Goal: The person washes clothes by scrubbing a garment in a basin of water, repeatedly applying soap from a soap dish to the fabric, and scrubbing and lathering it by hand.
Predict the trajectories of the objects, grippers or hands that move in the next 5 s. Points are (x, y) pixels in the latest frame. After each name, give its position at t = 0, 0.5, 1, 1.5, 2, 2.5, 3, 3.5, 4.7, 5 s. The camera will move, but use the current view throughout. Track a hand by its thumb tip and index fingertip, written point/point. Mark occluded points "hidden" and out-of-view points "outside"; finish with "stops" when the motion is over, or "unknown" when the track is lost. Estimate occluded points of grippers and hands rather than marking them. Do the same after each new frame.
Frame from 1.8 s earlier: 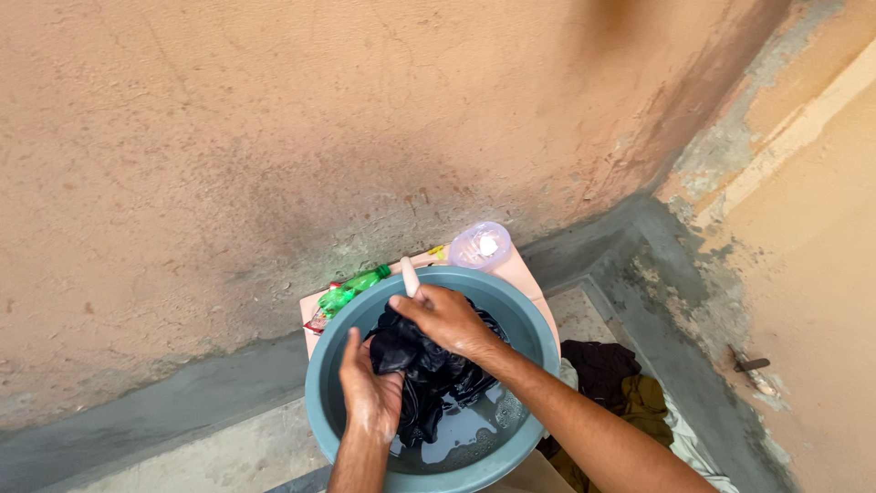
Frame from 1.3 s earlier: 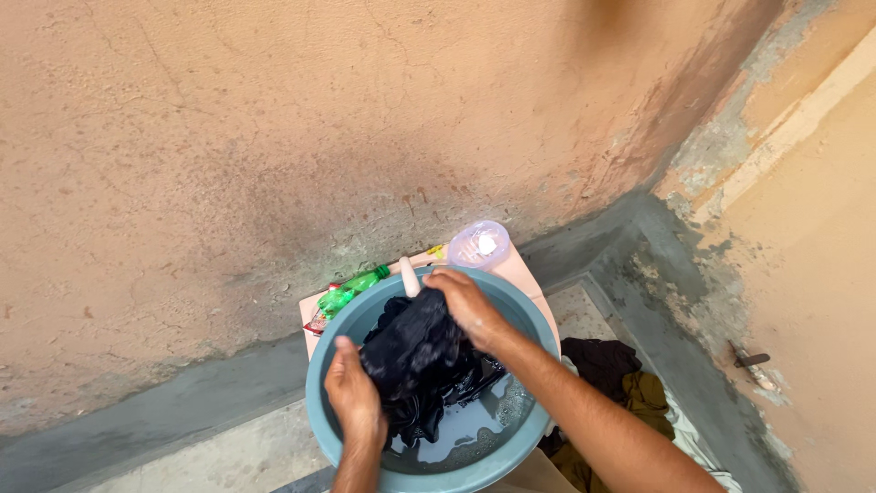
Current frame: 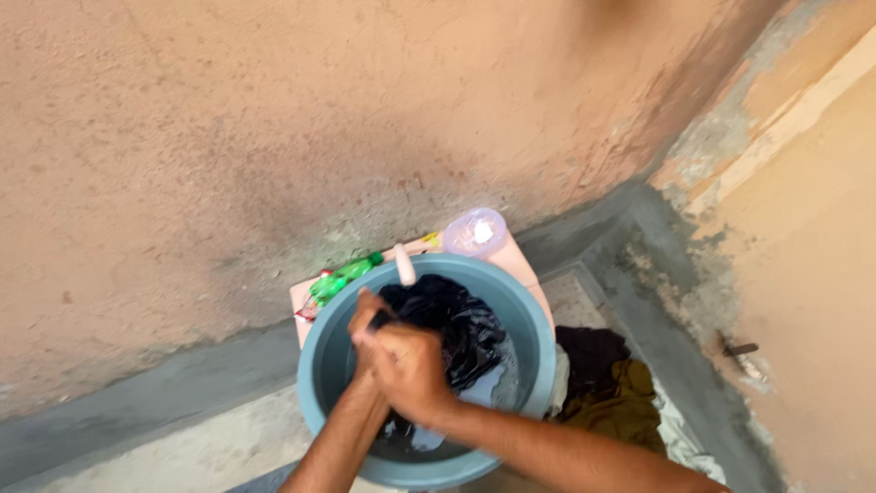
dark navy garment: (441, 336) (419, 347) (446, 331) (411, 348) (418, 359) (432, 345) (452, 323) (451, 330) (464, 321) (442, 354)
left hand: (390, 301)/(405, 308) (371, 301)/(386, 316) (374, 295)/(401, 292) (348, 295)/(366, 284) (389, 316)/(409, 318) (387, 289)/(400, 292) (374, 306)/(393, 303) (399, 305)/(423, 312) (397, 297)/(412, 302) (408, 298)/(425, 302)
right hand: (399, 283)/(406, 307) (421, 276)/(433, 312) (391, 268)/(400, 300) (425, 272)/(408, 298) (397, 284)/(410, 299) (423, 255)/(423, 285) (368, 315)/(383, 332) (375, 321)/(387, 337) (392, 327)/(395, 333) (386, 333)/(393, 339)

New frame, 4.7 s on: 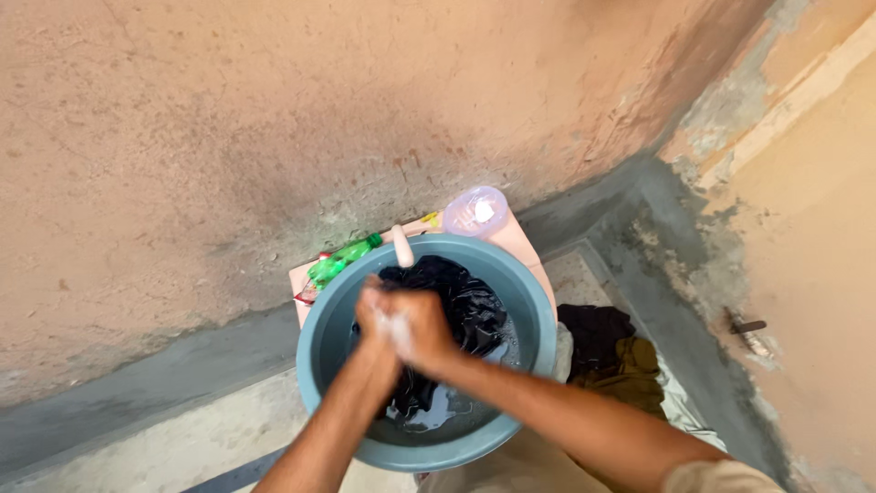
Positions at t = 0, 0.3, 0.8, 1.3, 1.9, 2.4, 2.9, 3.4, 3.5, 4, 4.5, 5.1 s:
dark navy garment: (454, 312) (431, 347) (412, 337) (431, 318) (450, 310) (441, 310) (443, 308) (403, 338) (392, 341) (417, 345) (425, 338) (440, 309)
left hand: (387, 287)/(403, 292) (396, 289)/(415, 293) (353, 299)/(361, 303) (347, 286)/(366, 270) (379, 281)/(394, 271) (394, 289)/(409, 281) (387, 284)/(400, 277) (334, 275)/(363, 276) (311, 277)/(332, 269) (369, 308)/(377, 298) (387, 294)/(398, 291) (394, 294)/(406, 286)
right hand: (378, 320)/(381, 326) (371, 327)/(379, 333) (432, 233)/(443, 272) (335, 329)/(363, 342) (353, 297)/(372, 313) (350, 306)/(365, 319) (348, 312)/(358, 324) (399, 235)/(405, 265) (402, 260)/(390, 280) (352, 295)/(366, 305) (352, 290)/(365, 305) (380, 296)/(379, 305)

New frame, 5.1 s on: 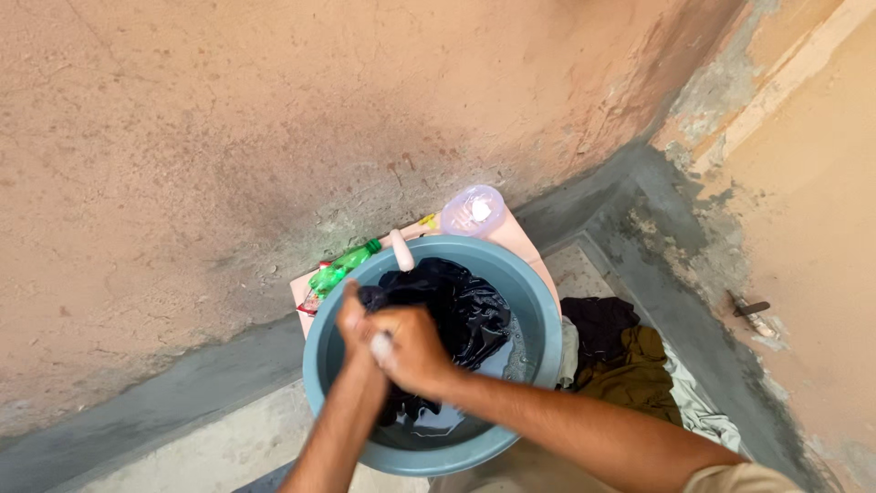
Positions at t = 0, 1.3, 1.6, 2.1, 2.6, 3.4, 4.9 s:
dark navy garment: (441, 315) (426, 339) (428, 348) (429, 342) (429, 354) (427, 341) (439, 340)
small white soap bar: (480, 210) hidden hidden hidden (446, 255) (434, 373) (427, 404)
left hand: (394, 303)/(406, 293) (391, 364)/(411, 352) (407, 377)/(422, 359) (384, 368)/(437, 365) (415, 390)/(410, 363) (410, 417)/(429, 367) (420, 422)/(423, 376)
right hand: (380, 306)/(380, 315) (474, 244)/(476, 224) (469, 241)/(469, 228) (467, 243)/(466, 227) (440, 266)/(434, 256) (402, 358)/(389, 354) (397, 371)/(379, 356)

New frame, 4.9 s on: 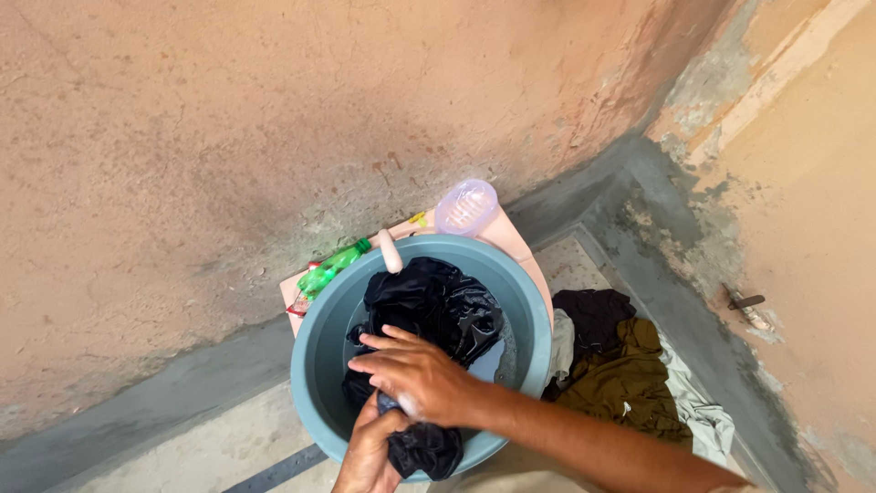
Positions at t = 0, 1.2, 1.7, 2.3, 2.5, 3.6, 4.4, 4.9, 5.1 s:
dark navy garment: (427, 336) (421, 330) (417, 345) (416, 347) (407, 364) (407, 363) (408, 342) (411, 344) (405, 339)
small white soap bar: (408, 403) (399, 417) (412, 360) (411, 370) (426, 306) (445, 231) stops
left hand: (406, 418)/(410, 371) (402, 402)/(402, 377) (407, 419)/(398, 372) (394, 410)/(388, 369) (397, 411)/(393, 358) (407, 386)/(409, 362) (379, 319)/(401, 326) (383, 325)/(401, 335) (363, 320)/(359, 335)
right hand: (381, 368)/(363, 353) (374, 387)/(353, 371) (384, 357)/(379, 358) (388, 366)/(382, 358) (421, 299)/(409, 293) (412, 310)/(416, 320) (375, 303)/(388, 326) (411, 254)/(423, 285) (431, 237)/(438, 279)

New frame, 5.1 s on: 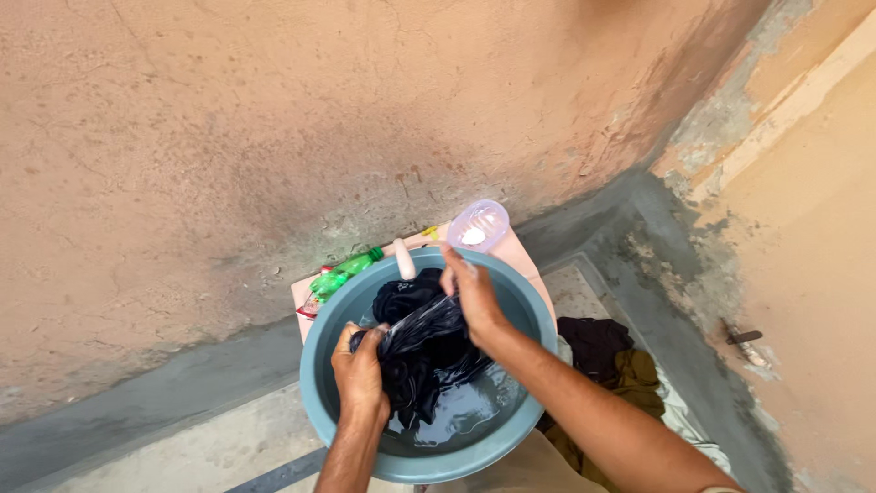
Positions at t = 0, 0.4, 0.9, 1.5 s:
dark navy garment: (424, 342) (432, 332) (453, 327) (451, 327)
left hand: (384, 322)/(380, 337) (377, 307)/(382, 319) (394, 311)/(406, 305) (402, 328)/(420, 320)
right hand: (452, 245)/(457, 286) (376, 288)/(376, 304) (394, 259)/(391, 263) (394, 272)/(393, 273)

